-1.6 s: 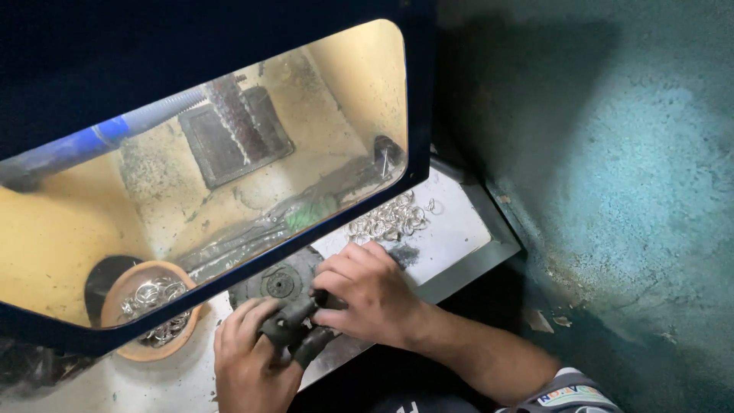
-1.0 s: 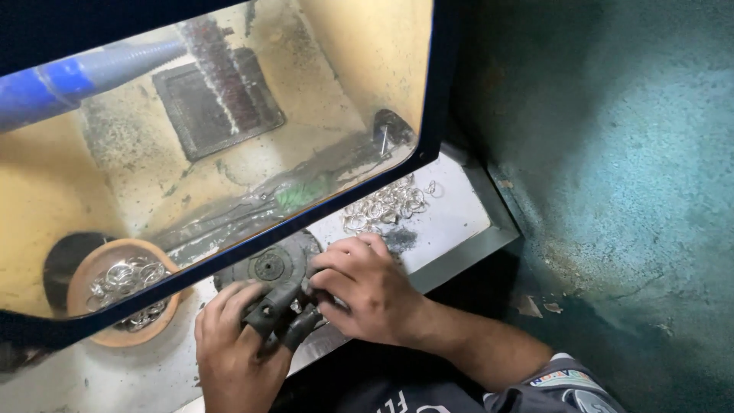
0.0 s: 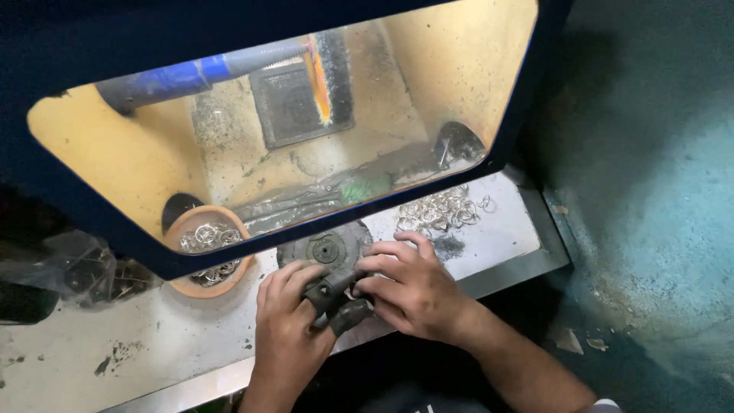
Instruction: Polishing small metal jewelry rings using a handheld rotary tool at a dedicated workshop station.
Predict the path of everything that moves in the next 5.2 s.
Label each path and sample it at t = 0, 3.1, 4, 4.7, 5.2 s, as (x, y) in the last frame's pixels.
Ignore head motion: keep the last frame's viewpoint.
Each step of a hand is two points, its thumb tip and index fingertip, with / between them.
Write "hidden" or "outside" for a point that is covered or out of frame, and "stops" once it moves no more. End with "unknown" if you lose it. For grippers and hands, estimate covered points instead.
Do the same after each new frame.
left hand: (357, 306)/(332, 278) (362, 309)/(345, 282) (352, 316)/(339, 279) stops

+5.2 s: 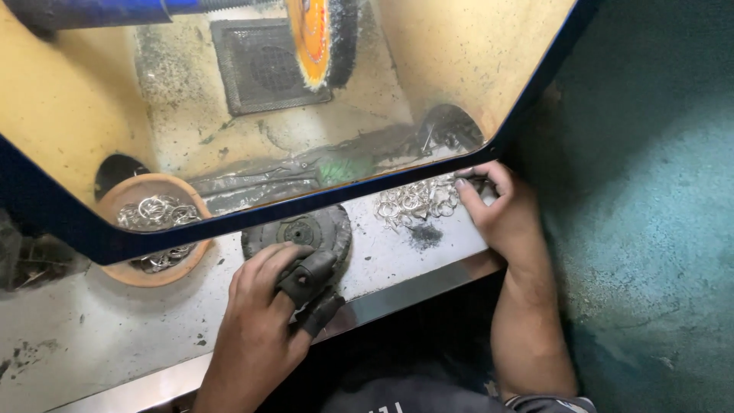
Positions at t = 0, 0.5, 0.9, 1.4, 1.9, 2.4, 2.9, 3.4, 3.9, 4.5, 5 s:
handheld rotary tool: hidden hidden hidden hidden hidden hidden hidden hidden hidden (347, 375) (410, 209)
small silver ring: hidden hidden hidden hidden (393, 242) (324, 277) (324, 278) (322, 277) (326, 272) (299, 293) (326, 274)
left hand: (333, 306)/(316, 259) (332, 306)/(320, 257) (333, 300)/(320, 257) (333, 303)/(319, 255) (335, 302)/(308, 253) (318, 294)/(305, 270) (331, 294)/(317, 266) (329, 294)/(314, 263) (334, 289)/(314, 262) (317, 309)/(284, 258) (338, 291)/(317, 268)
right hand: (461, 186)/(469, 181) (451, 219)/(458, 199) (447, 204)/(446, 196) (469, 203)/(480, 192) (390, 248)/(399, 232) (326, 287)/(334, 268) (483, 189)/(488, 173) (481, 229)/(477, 221) (254, 384)/(259, 385) (343, 390)/(330, 363) (398, 219)/(411, 192)

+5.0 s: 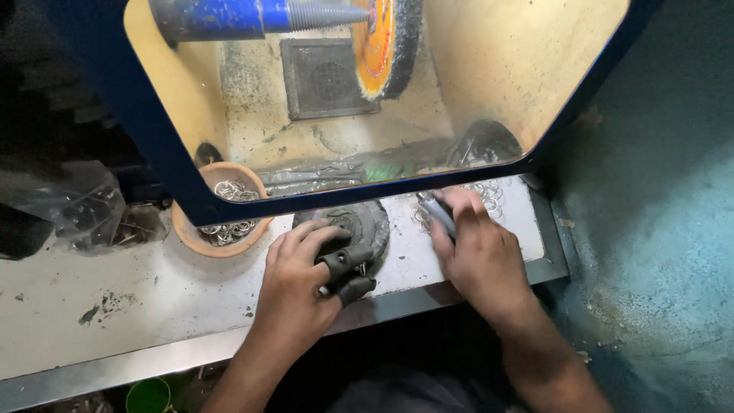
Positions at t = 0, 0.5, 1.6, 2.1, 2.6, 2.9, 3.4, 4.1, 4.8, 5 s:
handheld rotary tool: (443, 218) (442, 212) (414, 265) (412, 263) (411, 266) (413, 266) (414, 265) (412, 263) (408, 265) (406, 265)
left hand: (370, 287)/(353, 263) (369, 284)/(349, 265) (365, 283)/(357, 255) stops
right hand: (431, 226)/(445, 202) (426, 219)/(442, 200) (387, 278)/(404, 251) (385, 276)/(400, 251) (386, 280)/(399, 250) (389, 278)/(401, 250) (390, 279)/(401, 251) (390, 276)/(400, 249) (383, 282)/(398, 250) (382, 283)/(397, 251)

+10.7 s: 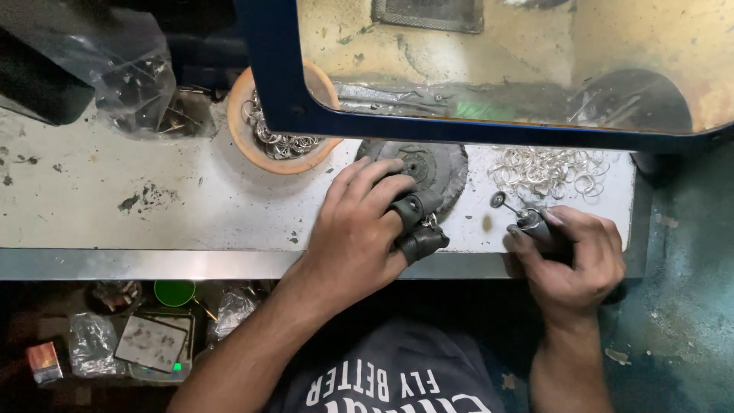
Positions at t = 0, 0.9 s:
handheld rotary tool: (547, 234) (506, 235)
left hand: (434, 243)/(405, 222) (432, 240)/(420, 212)
right hand: (509, 235)/(551, 218) (467, 242)/(500, 215)

